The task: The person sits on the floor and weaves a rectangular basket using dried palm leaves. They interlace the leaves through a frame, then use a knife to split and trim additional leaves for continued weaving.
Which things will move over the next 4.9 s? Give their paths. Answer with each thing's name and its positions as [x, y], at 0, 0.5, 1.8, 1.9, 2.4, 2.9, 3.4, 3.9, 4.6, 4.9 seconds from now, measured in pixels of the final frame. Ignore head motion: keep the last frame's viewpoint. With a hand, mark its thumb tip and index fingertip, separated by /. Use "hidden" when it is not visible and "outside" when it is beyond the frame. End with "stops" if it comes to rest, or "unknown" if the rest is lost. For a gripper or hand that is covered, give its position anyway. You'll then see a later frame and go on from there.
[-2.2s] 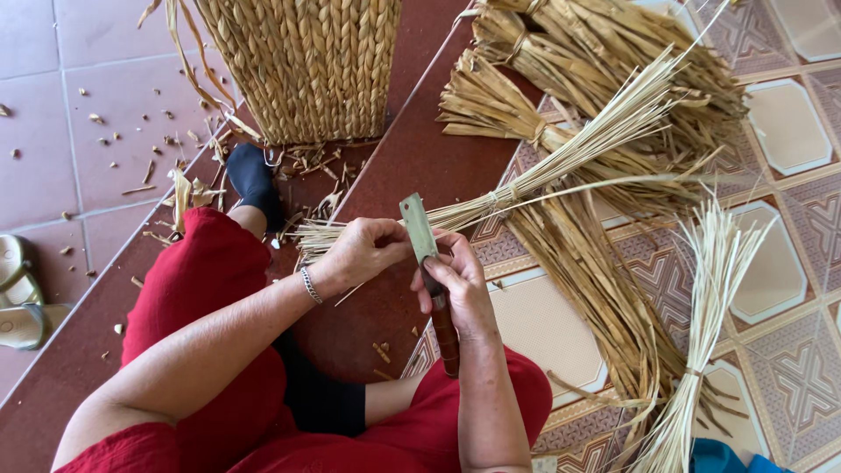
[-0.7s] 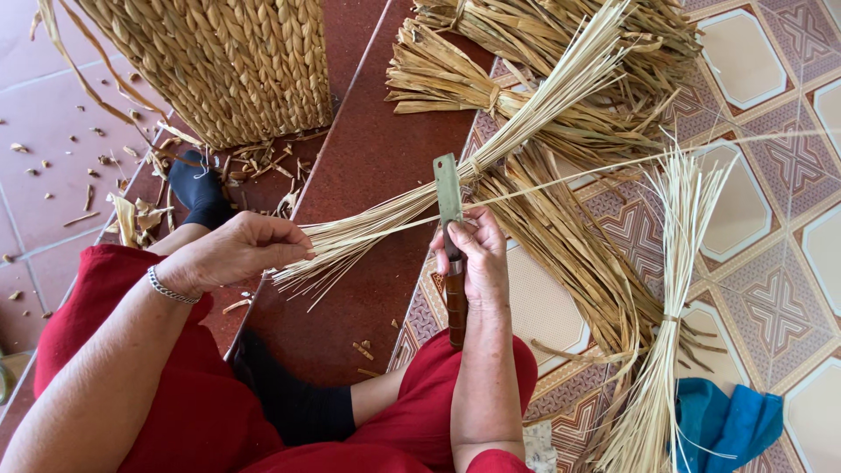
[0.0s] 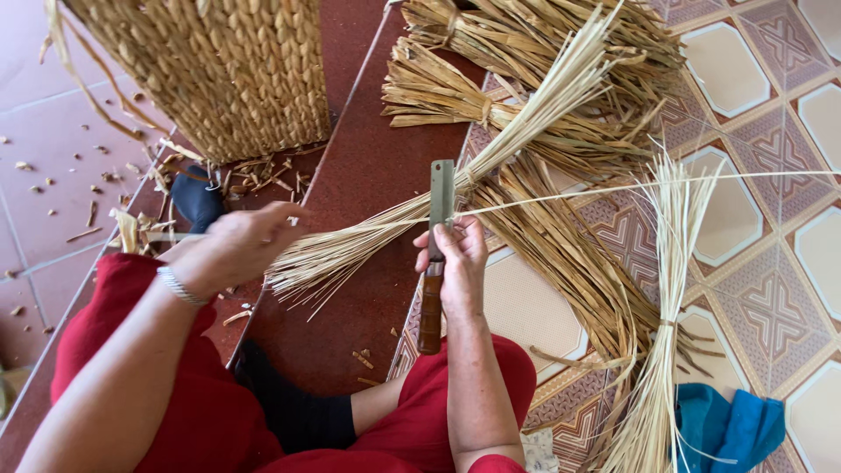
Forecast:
wooden-handled knife: [436, 256] [434, 261] [395, 281] [398, 280] [430, 268] [478, 264] [533, 254] [393, 271] [402, 270] [424, 267]
thin pale strip: [559, 196] [407, 227] [284, 254] [285, 258] [285, 247] [264, 242] [186, 239] [249, 256] [261, 267] [256, 267]
left hand: [297, 235]/[300, 220] [339, 242]/[340, 240] [350, 252]/[344, 247] [344, 252]/[338, 249] [317, 247]/[314, 252] [285, 243]/[281, 249] [269, 219]/[265, 216] [345, 237]/[345, 225] [362, 252]/[362, 246] [356, 253]/[355, 247]
right hand: [440, 225]/[444, 222] [434, 232]/[440, 226] [397, 251]/[401, 243] [400, 250]/[402, 242] [437, 239]/[440, 230] [493, 237]/[496, 229] [560, 234]/[557, 229] [390, 244]/[392, 224] [402, 243]/[399, 235] [425, 240]/[422, 231]

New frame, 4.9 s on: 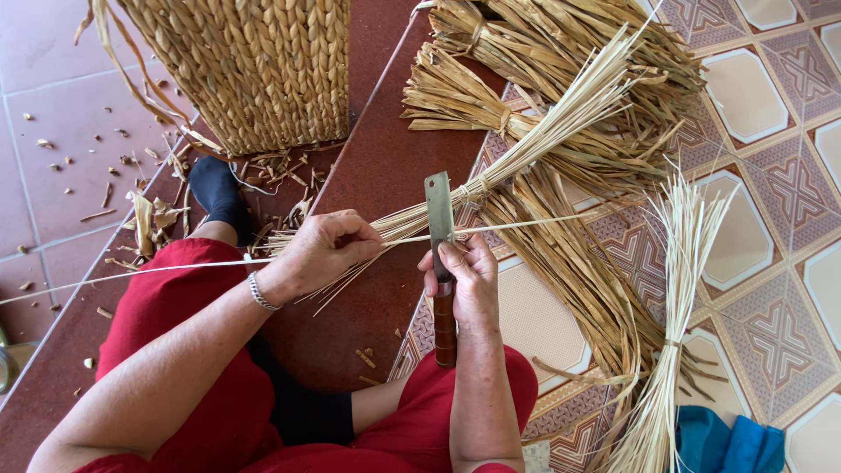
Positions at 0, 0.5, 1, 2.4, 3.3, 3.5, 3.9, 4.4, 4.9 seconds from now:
wooden-handled knife: [443, 269] [464, 266] [481, 264] [537, 269] [445, 284] [419, 280] [455, 279] [398, 283] [395, 281]
thin pale strip: [279, 260] [292, 249] [296, 245] [244, 214] [266, 183] [189, 151] [543, 130] [557, 141] [552, 157]
left hand: [376, 252]/[376, 246] [360, 250]/[361, 243] [345, 248]/[349, 243] [282, 212]/[285, 209] [368, 226]/[376, 198] [325, 207]/[343, 196] [364, 232]/[376, 221] [359, 252]/[356, 249] [324, 266]/[325, 263]
right hand: [446, 243]/[443, 234] [470, 240]/[466, 235] [489, 238]/[487, 234] [558, 245]/[554, 233] [463, 249]/[452, 217] [435, 249]/[419, 215] [463, 256]/[454, 210] [394, 260]/[393, 241] [391, 256]/[393, 241]

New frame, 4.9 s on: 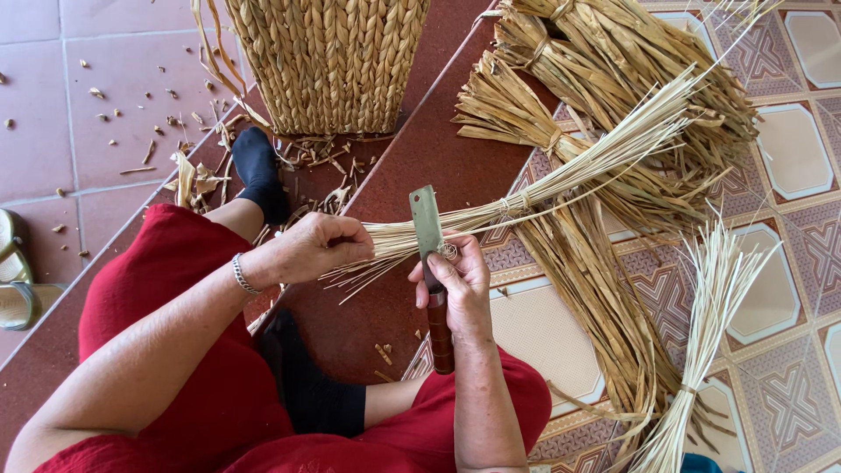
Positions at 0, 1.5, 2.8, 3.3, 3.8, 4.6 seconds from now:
wooden-handled knife: [434, 279] [492, 272] [522, 277] [454, 279] [488, 276] [527, 282]
thin pale strip: [611, 184] [646, 233] [501, 239] [548, 236] [536, 239] [410, 222]
left hand: [368, 253]/[368, 251] [376, 236]/[374, 240] [384, 224]/[386, 222] [416, 237]/[418, 230] [391, 237]/[392, 238] [370, 221]/[374, 221]
right hand: [434, 254]/[437, 240] [501, 248]/[508, 243] [542, 255]/[548, 247] [460, 255]/[465, 245] [503, 252]/[509, 242] [543, 259]/[553, 248]

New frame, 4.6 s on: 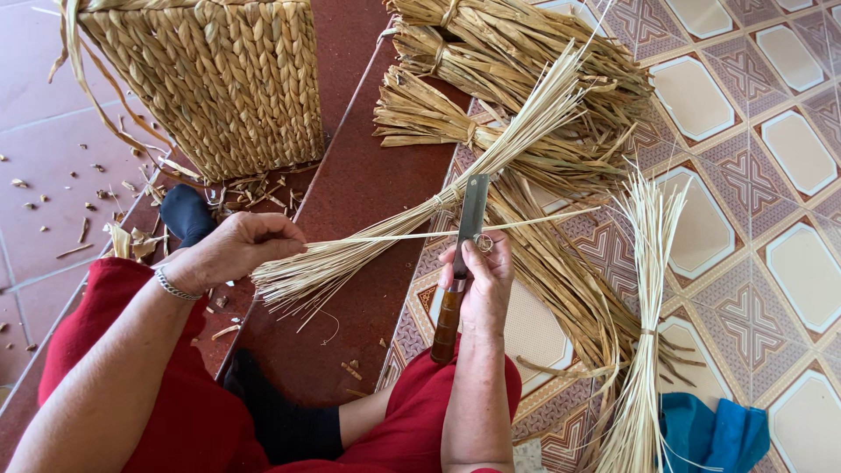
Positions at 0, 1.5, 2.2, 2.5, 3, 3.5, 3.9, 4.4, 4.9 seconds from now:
wooden-handled knife: [460, 268] [416, 280] [427, 277] [407, 282] [415, 277] [375, 290] [410, 276] [462, 272] [424, 277]
thin pale strip: [335, 242] [371, 214] [314, 254] [302, 267] [306, 262] [284, 282] [282, 279] [293, 269] [264, 279]
left hand: [299, 250]/[303, 249] [330, 232]/[329, 225] [333, 250]/[333, 247] [355, 254]/[353, 245] [311, 204]/[326, 221] [348, 264]/[349, 257] [340, 271]/[342, 268] [314, 272]/[319, 268] [332, 269]/[330, 267]
right hand: [468, 243]/[475, 230] [418, 260]/[415, 227] [430, 252]/[431, 232] [408, 258]/[406, 239] [417, 254]/[417, 239] [375, 265]/[376, 253] [410, 253]/[413, 244] [471, 249]/[475, 236] [427, 253]/[428, 245]

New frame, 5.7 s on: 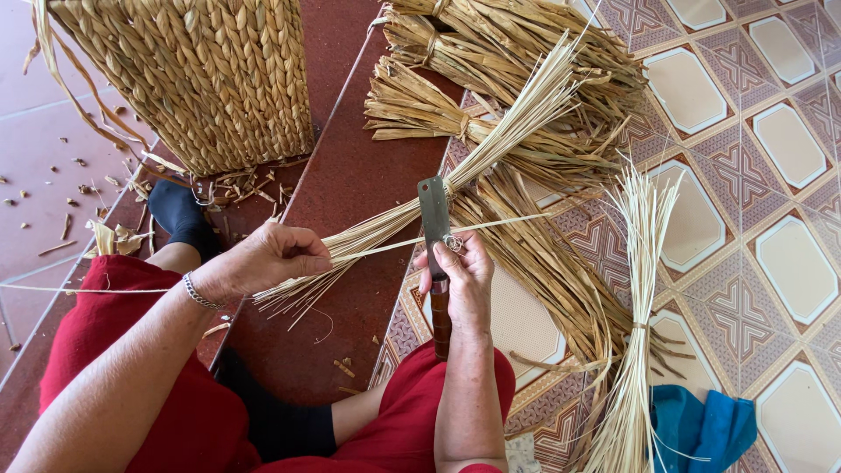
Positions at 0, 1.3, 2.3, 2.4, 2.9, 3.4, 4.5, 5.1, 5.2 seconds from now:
wooden-handled knife: [438, 268] [446, 270] [417, 268] [444, 264] [536, 269] [490, 263] [477, 263] stops
thin pale strip: [256, 279] [242, 273] [260, 264] [258, 257] [408, 255] [467, 297] stops
left hand: [326, 267]/[328, 266] [301, 269]/[303, 272] [317, 257]/[316, 252] [303, 260]/[303, 254] [342, 280]/[342, 276] [360, 293]/[354, 285] [332, 270]/[329, 274] [315, 263]/[318, 262] [308, 265]/[311, 271]
right hand: [440, 243]/[439, 240] [454, 245]/[449, 244] [418, 239]/[415, 223] [449, 237]/[446, 228] [557, 250]/[570, 241] [503, 237]/[507, 221] [486, 236]/[486, 222] stops

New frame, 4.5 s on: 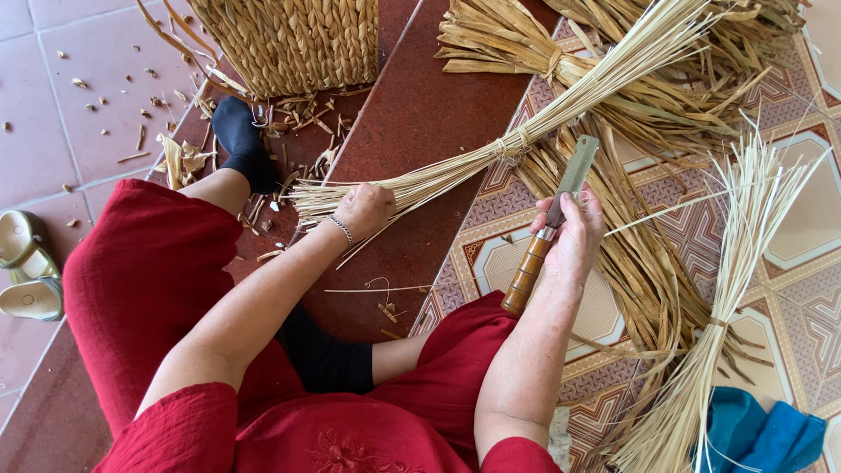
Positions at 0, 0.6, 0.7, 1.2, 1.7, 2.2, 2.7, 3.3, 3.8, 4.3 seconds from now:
thin pale strip: hidden hidden hidden hidden hidden hidden hidden hidden [434, 175] [182, 46]
left hand: [389, 209]/[386, 213] [373, 200]/[376, 199] [366, 201]/[369, 208] [380, 199]/[381, 189] [386, 192]/[385, 194] [380, 188]/[381, 181] [370, 194]/[376, 190] [365, 198]/[354, 197] [277, 208]/[276, 210] [92, 247]/[96, 238]

